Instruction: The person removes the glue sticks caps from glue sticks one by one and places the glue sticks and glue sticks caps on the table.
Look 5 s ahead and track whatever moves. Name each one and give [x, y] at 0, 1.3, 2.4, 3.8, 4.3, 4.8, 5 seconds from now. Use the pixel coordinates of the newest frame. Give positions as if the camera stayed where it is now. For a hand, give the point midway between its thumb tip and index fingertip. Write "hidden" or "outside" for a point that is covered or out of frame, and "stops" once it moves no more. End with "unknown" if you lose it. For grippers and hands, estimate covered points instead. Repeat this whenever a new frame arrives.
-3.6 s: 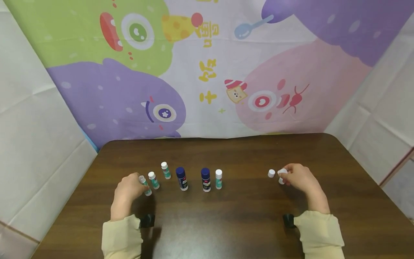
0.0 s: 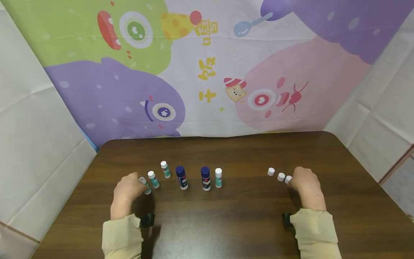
green glue stick: [219, 181] [219, 181] [219, 178] [210, 173] stops
left hand: [144, 182] [191, 165] [210, 170] [212, 171] [211, 172] [209, 171] [207, 170]
right hand: [287, 180] [220, 165] [217, 172] [216, 169] stops

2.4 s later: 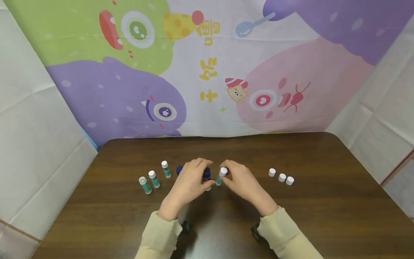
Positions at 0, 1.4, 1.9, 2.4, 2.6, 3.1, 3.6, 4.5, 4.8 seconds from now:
green glue stick: [220, 178] [211, 173] [210, 174] [209, 173] [208, 172] [205, 170] [195, 166] [173, 163] [165, 162]
white glue stick cap: [223, 171] [223, 171] [221, 172] [223, 171] [224, 170] [227, 167] [237, 162] [253, 159] [260, 159]
left hand: [211, 170] [213, 171] [212, 172] [210, 172] [209, 170] [205, 168] [195, 163] [176, 159] [167, 159]
right hand: [218, 173] [217, 170] [217, 170] [219, 170] [219, 169] [222, 165] [232, 160] [248, 157] [254, 157]

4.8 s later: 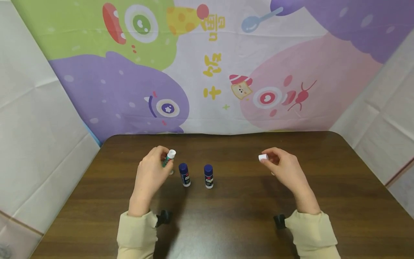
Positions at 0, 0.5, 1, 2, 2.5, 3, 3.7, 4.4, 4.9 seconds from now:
green glue stick: [168, 159] [162, 159] [166, 165] [171, 177] [175, 179] [174, 182] stops
white glue stick cap: [263, 158] [266, 158] [264, 163] [263, 173] [262, 175] stops
left hand: [170, 156] [165, 156] [168, 164] [171, 171] [172, 173] [171, 175] [172, 176] [177, 172] [182, 168]
right hand: [257, 155] [261, 156] [258, 160] [256, 171] stops

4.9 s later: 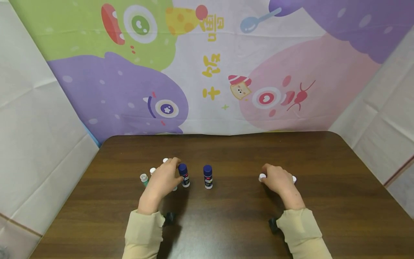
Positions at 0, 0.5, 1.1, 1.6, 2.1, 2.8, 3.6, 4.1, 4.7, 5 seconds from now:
dark blue glue stick: [185, 180] [187, 180] [186, 179] [190, 168] [194, 165] [204, 160] [218, 166] [225, 170] [227, 171] [229, 171]
dark blue glue stick cap: [182, 168] [184, 169] [183, 167] [184, 162] [187, 160] [196, 160] [207, 166] [213, 170] [216, 171] [217, 171]
left hand: [182, 168] [186, 168] [185, 166] [187, 161] [189, 159] [198, 158] [210, 163] [215, 167] [218, 168] [219, 169]
right hand: [257, 172] [256, 169] [253, 167] [245, 164] [241, 160] [235, 161] [226, 164] [222, 167] stops

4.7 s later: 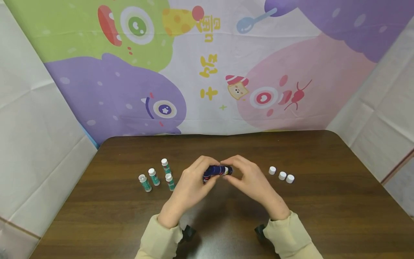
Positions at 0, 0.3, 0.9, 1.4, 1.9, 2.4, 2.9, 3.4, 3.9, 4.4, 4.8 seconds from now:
dark blue glue stick: [225, 170] [227, 170] [228, 170] [229, 170] [229, 169] [230, 169] [231, 170] [232, 169] [240, 161] stops
dark blue glue stick cap: [214, 170] [215, 170] [215, 169] [216, 170] [216, 170] [217, 170] [217, 171] [217, 172] [202, 160] [197, 157] [193, 157]
left hand: [216, 168] [217, 169] [217, 168] [217, 169] [217, 168] [217, 169] [217, 170] [216, 168] [203, 158] [199, 155] [195, 154]
right hand: [219, 169] [219, 169] [220, 169] [221, 168] [222, 168] [223, 168] [224, 169] [227, 168] [237, 161] stops

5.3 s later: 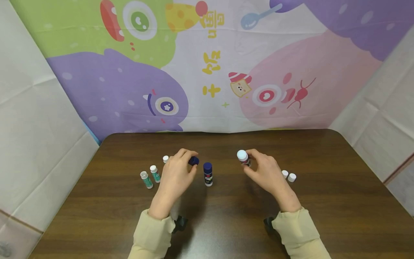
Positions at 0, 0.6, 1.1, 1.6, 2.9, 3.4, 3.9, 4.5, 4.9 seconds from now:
dark blue glue stick: [245, 159] [243, 163] [243, 165] [244, 169] stops
dark blue glue stick cap: [194, 161] [197, 170] [196, 172] [196, 177] [197, 181] [197, 183] hidden hidden hidden
left hand: [195, 158] [196, 167] [194, 167] [193, 174] [193, 177] [193, 178] [192, 178] [195, 178] [205, 165]
right hand: [240, 158] [238, 163] [239, 165] [239, 168] [241, 171] [241, 171] [241, 171] [240, 171] [240, 166]

